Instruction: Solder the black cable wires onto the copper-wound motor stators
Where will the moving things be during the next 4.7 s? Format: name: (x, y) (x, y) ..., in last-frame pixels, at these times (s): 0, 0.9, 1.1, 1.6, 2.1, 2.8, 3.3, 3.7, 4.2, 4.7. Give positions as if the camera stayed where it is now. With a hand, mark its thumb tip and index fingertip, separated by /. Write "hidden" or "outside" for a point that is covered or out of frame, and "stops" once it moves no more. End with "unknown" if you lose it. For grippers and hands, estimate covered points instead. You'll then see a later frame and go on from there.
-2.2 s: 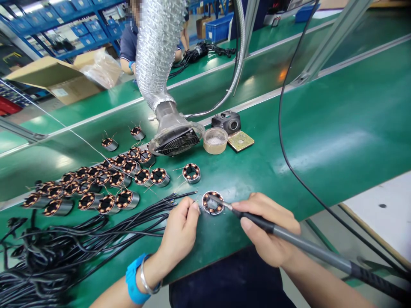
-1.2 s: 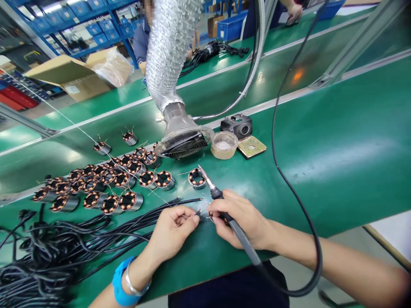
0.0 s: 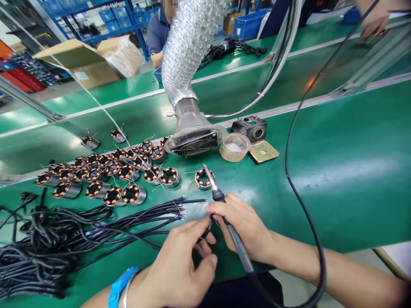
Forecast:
soldering iron: (232, 233) (247, 214) (245, 213) (244, 213) (247, 213) hidden hidden (255, 211) (246, 218) (247, 209)
copper-wound motor stator: (205, 229) (233, 251) stops
copper-wound motor stator: (204, 179) (226, 201) (225, 201) (225, 200) (227, 203) hidden hidden (223, 201) stops
black cable: (146, 242) (191, 248) (191, 248) (191, 248) (191, 248) (152, 267) (182, 270) stops
black cable: hidden hidden hidden hidden (173, 200) (173, 200) (159, 205) (180, 202) (204, 198) (205, 198)
thin solder wire: (106, 113) (100, 118) (109, 119) (126, 125) (110, 125) (86, 142) (92, 139) (115, 115) (111, 102) (90, 112)
left hand: (209, 256)/(219, 226) (210, 201)/(208, 210) (211, 193)/(208, 203) (216, 199)/(211, 210) (207, 227)/(207, 227) (102, 265)/(101, 265) (147, 212)/(146, 207) (166, 211)/(166, 214) (204, 201)/(210, 206) (207, 198)/(206, 211)
right hand: (221, 220)/(208, 212) (222, 215)/(223, 194) stops

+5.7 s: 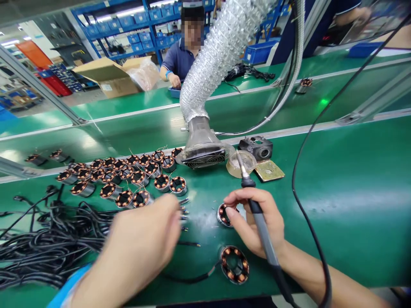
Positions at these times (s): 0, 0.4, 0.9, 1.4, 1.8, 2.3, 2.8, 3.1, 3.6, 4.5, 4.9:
soldering iron: (261, 227) (242, 233) (237, 230) (232, 237) (243, 229) (276, 228) (287, 217) (283, 218) (277, 231) (284, 232) (251, 227)
black cable: (209, 212) (208, 213) (208, 215) (205, 217) (209, 214) (153, 226) (150, 216) stops
thin solder wire: (125, 134) (125, 137) (133, 125) (135, 127) (124, 130) (128, 130) (131, 131) (133, 135) stops
left hand: (168, 218)/(165, 225) (205, 208)/(204, 218) (207, 214)/(205, 224) (210, 218)/(212, 224) (209, 211)/(204, 220) (205, 203)/(203, 209) stops
right hand: (230, 213)/(236, 196) (217, 215)/(217, 204) (218, 210)/(211, 208) (212, 217)/(204, 211) (219, 209)/(212, 204) (249, 214)/(245, 191) (253, 208)/(247, 202) (249, 209)/(244, 203) (246, 219)/(237, 209) (250, 219)/(243, 207) (227, 205)/(215, 199)

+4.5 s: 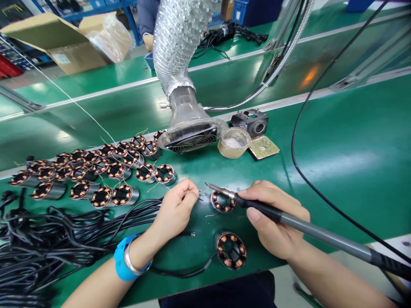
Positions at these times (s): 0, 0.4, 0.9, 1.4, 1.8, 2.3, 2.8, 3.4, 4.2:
soldering iron: (290, 221) (250, 218) (236, 219) (241, 211) (276, 226) (299, 213) (300, 234) (306, 239) (307, 238)
black cable: (136, 212) (133, 212) (131, 214) (137, 213) (140, 214) (142, 213) stops
thin solder wire: (90, 115) (87, 114) (85, 113) (87, 122) (90, 122) (96, 123) (98, 124) (100, 124) (104, 123)
left hand: (195, 190)/(195, 200) (198, 190)/(195, 201) (201, 192)/(198, 201) (200, 192)/(196, 204) (203, 192)/(200, 202) (203, 192)/(201, 202) (204, 193)/(201, 205) (205, 191)/(202, 202) (204, 192)/(202, 200)
right hand: (248, 207)/(240, 195) (221, 194)/(206, 190) (218, 197)/(204, 198) (220, 195)/(211, 190) (240, 199)/(235, 183) (260, 202)/(252, 194) (255, 219)/(247, 207) (260, 221)/(254, 207) (260, 221)/(254, 207)

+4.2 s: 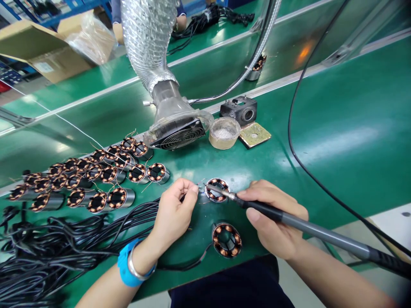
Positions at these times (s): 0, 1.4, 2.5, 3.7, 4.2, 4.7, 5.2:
soldering iron: (292, 222) (285, 220) (248, 217) (294, 238) (297, 236) (301, 233) (303, 233)
thin solder wire: (81, 130) (73, 132) (72, 134) (66, 127) (68, 128) stops
left hand: (196, 187)/(195, 195) (196, 188)/(191, 203) (198, 200)/(194, 211) (198, 198)/(195, 211) stops
right hand: (249, 210)/(240, 197) (246, 193)/(242, 175) (220, 196)/(212, 189) (250, 223)/(235, 205) (253, 225)/(238, 211) (259, 223)/(245, 207) (261, 223)/(244, 207)

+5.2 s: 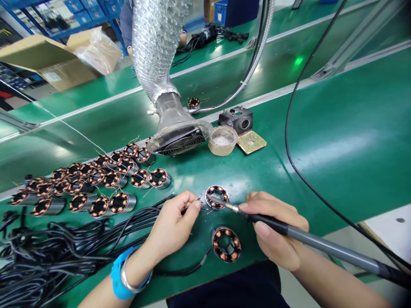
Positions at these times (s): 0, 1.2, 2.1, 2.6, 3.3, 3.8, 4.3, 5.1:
soldering iron: (295, 234) (252, 225) (240, 235) (241, 228) (243, 233) (239, 236) (231, 224) (237, 221)
thin solder wire: (82, 135) (74, 137) (75, 132) (88, 122) (88, 128) (76, 131) (72, 135) (72, 135)
left hand: (199, 201)/(194, 213) (198, 200)/(194, 215) (206, 203)/(201, 220) (202, 206)/(201, 217) (206, 205)/(198, 218) (204, 201)/(198, 217) (200, 199)/(195, 212) (199, 197)/(196, 210)
right hand: (258, 226)/(242, 210) (221, 204)/(214, 201) (218, 208)/(208, 213) (214, 210)/(207, 207) (220, 210)/(208, 211) (217, 211)/(207, 214) (210, 208)/(199, 206) (217, 206)/(209, 197)

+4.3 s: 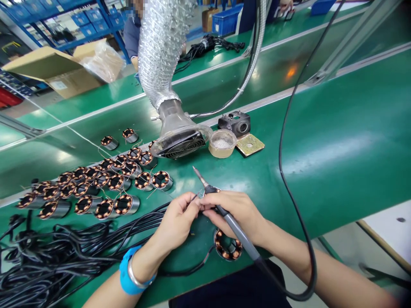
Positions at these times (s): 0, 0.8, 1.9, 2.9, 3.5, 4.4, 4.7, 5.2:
soldering iron: (232, 222) (238, 219) (297, 221) (287, 248) (295, 243) (267, 177) (261, 197) (240, 208)
thin solder wire: (85, 139) (85, 139) (92, 143) (95, 144) (93, 142) (86, 139) stops
right hand: (212, 208)/(202, 205) (219, 205)/(211, 197) (262, 210)/(252, 199) (248, 232)/(240, 218) (256, 228)/(248, 213) (248, 163)/(244, 150) (234, 182)/(230, 179) (220, 199)/(213, 198)

